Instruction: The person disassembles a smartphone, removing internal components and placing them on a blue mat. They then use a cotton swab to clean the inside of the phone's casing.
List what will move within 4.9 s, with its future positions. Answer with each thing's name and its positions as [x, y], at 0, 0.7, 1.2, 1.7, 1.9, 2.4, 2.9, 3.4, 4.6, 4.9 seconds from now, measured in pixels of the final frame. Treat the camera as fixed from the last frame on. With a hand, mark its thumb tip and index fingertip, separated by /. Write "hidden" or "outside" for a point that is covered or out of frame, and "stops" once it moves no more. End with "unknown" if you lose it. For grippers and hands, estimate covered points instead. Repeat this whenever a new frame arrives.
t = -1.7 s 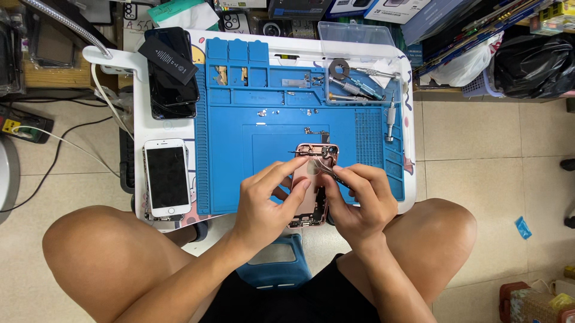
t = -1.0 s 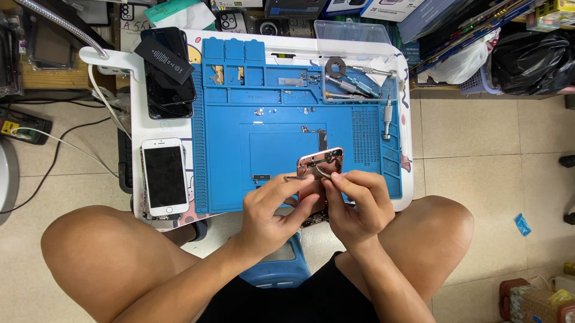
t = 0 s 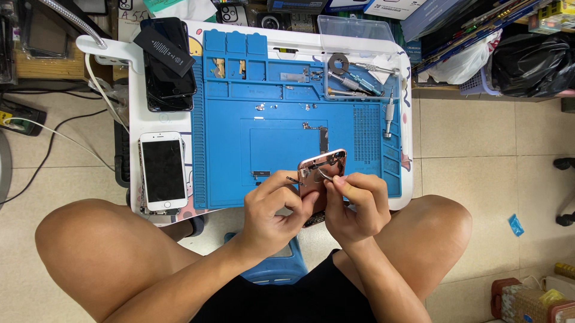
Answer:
rose gold phone casing: [318, 185] [312, 183] [309, 182] [309, 182] [309, 182] [311, 182] [310, 182] [304, 179] [296, 177] [296, 179]
curved metal tweezers: [328, 178] [323, 164] [324, 163] [325, 164] [327, 161] [334, 160] [337, 170] [335, 172] [332, 168] [331, 169]
thin black flex cable: [314, 167] [307, 153] [305, 152] [308, 154] [312, 154] [320, 151] [313, 152] [312, 155] [306, 158] [307, 161]
left hand: [313, 190]/[298, 212] [309, 186]/[292, 200] [305, 183]/[290, 197] [307, 184]/[291, 194] [306, 184]/[290, 194] [306, 185]/[294, 193] [302, 182]/[309, 156] [305, 180]/[309, 154] [305, 174]/[309, 164] [304, 175]/[308, 170]
right hand: [330, 177]/[334, 180] [321, 164]/[325, 165] [321, 160]/[323, 162] [322, 163]/[325, 165] [325, 162]/[328, 163] [333, 161]/[337, 161] [326, 162]/[332, 164] [325, 163]/[329, 164] [339, 164]/[335, 165] [339, 166]/[334, 168]

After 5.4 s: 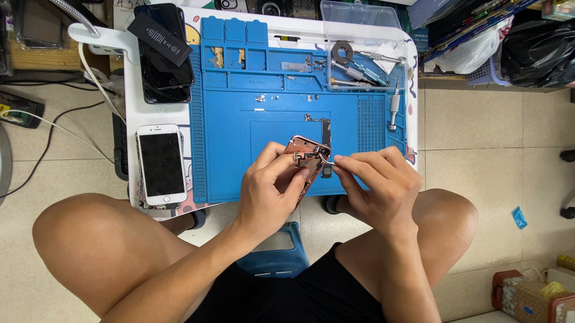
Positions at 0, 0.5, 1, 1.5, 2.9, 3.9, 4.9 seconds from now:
thin black flex cable: [309, 156] [304, 147] [300, 142] [301, 145] [300, 146] [301, 144] [296, 153]
left hand: [306, 170]/[311, 164] [303, 164]/[307, 153] [297, 161]/[295, 155] [299, 164]/[297, 160] [302, 163]/[297, 162] [300, 164]/[298, 159] [302, 163]/[301, 144]
right hand: [339, 159]/[335, 160] [333, 154]/[329, 155] [324, 152]/[318, 150] [325, 155]/[313, 147] [320, 153]/[311, 144] [319, 152]/[312, 143] [314, 159]/[306, 152]

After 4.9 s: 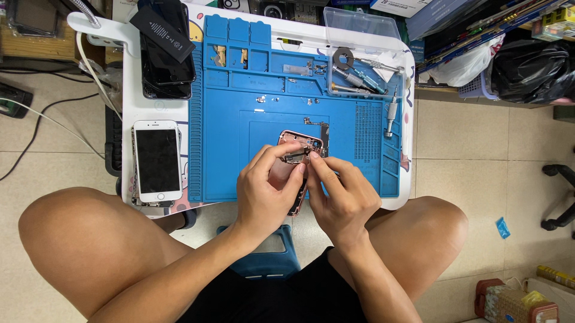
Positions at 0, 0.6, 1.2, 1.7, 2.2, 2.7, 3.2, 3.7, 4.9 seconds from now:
rose gold phone casing: [293, 172] [292, 170] [296, 174] [299, 173] [303, 173] [305, 175] stops
curved metal tweezers: hidden [329, 176] [336, 186] [337, 185] [345, 177] [348, 173] [352, 171] [369, 164] [363, 171]
thin black flex cable: [297, 155] [302, 158] [308, 165] [305, 169] [306, 167] [307, 165] [308, 162] stops
left hand: [303, 166]/[303, 146] [299, 162]/[302, 159] [302, 166]/[310, 164] [303, 169]/[307, 151] [308, 177]/[314, 162] [310, 180]/[314, 160] [310, 179]/[314, 159] [306, 166]/[309, 161] [299, 164]/[304, 160]
right hand: [315, 162]/[308, 155] [313, 165]/[315, 157] [315, 167]/[319, 167] [319, 165]/[317, 172] [319, 165]/[319, 168] [318, 166]/[320, 166] [322, 164]/[324, 163] [345, 154]/[348, 142] [344, 161]/[346, 154]

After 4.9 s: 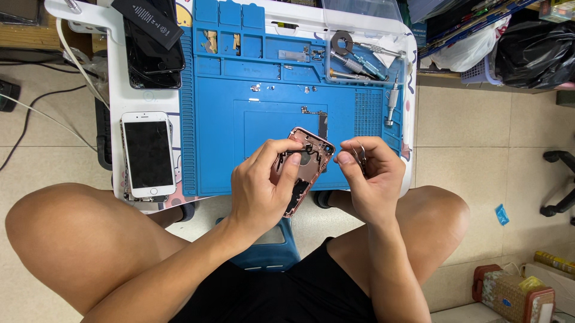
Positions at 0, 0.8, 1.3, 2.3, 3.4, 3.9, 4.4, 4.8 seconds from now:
rose gold phone casing: [300, 170] [298, 165] [294, 162] [294, 163] [296, 163] [294, 160] [269, 164] [238, 186]
curved metal tweezers: [362, 161] [359, 161] [339, 160] [343, 168] [336, 171] [342, 166] [296, 156] [261, 82]
thin black flex cable: [305, 150] [303, 148] [301, 145] [303, 145] [293, 155] [293, 148] [264, 150] [234, 82]
left hand: [295, 155]/[300, 150] [293, 154]/[297, 148] [295, 153]/[296, 147] [295, 153]/[296, 148] [294, 155]/[294, 149] [294, 156]/[283, 129] [281, 164]/[248, 121] [260, 186]/[210, 130]
right hand: [342, 151]/[344, 144] [340, 156]/[344, 147] [338, 158]/[332, 154] [333, 166]/[326, 161] [330, 168]/[322, 166] [330, 164]/[327, 159] [297, 157]/[285, 157] [267, 81]/[254, 81]

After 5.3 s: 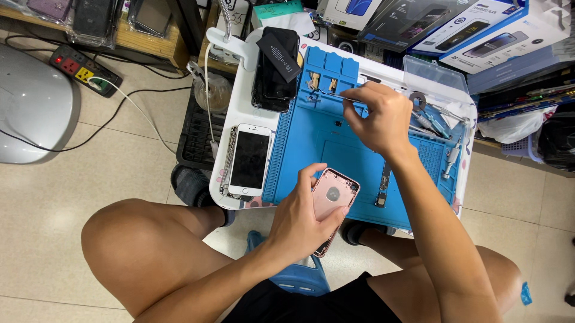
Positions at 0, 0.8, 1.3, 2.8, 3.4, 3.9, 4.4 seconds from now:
rose gold phone casing: [328, 208] [335, 211] [341, 209] [392, 206] [391, 212] [395, 216] [398, 214]
curved metal tweezers: [344, 98] [323, 128] [323, 142] [444, 201] [441, 208] [441, 213] [450, 205]
thin black flex cable: [315, 95] [303, 113] stops
left hand: [345, 214]/[323, 165] [351, 218]/[333, 172] [357, 216]/[339, 171] [399, 191]/[384, 171] [399, 195]/[388, 176] [401, 202]/[387, 182] [400, 198]/[394, 175]
right hand: [348, 98]/[343, 97] [329, 130]/[325, 130] [327, 143]/[323, 138] [416, 198]/[415, 200] [415, 206]/[417, 211] [418, 213]/[422, 219] [446, 212]/[433, 202]

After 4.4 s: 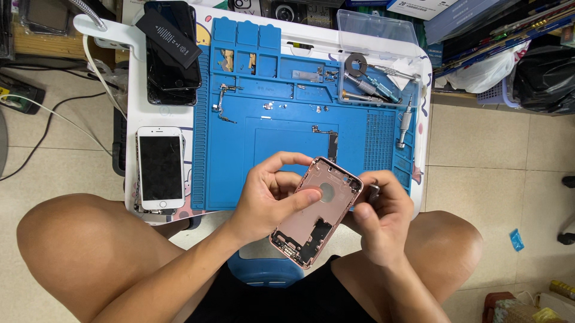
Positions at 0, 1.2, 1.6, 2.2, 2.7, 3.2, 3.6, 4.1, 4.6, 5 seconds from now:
rose gold phone casing: [315, 213] [305, 195] [305, 208] [300, 213] stops
curved metal tweezers: [371, 195] [355, 186] [360, 191] [347, 193] [343, 196] [349, 197] [347, 197] stops
left hand: [317, 193]/[314, 164] [307, 193]/[310, 193] [308, 186]/[316, 171] [300, 188]/[307, 173] [302, 190]/[302, 187] [305, 191]/[313, 176] stops
right hand: [360, 206]/[358, 190] [329, 177]/[332, 175] [339, 181]/[337, 177] [327, 179]/[325, 180] [323, 183]/[320, 184] [331, 183]/[327, 184] stops

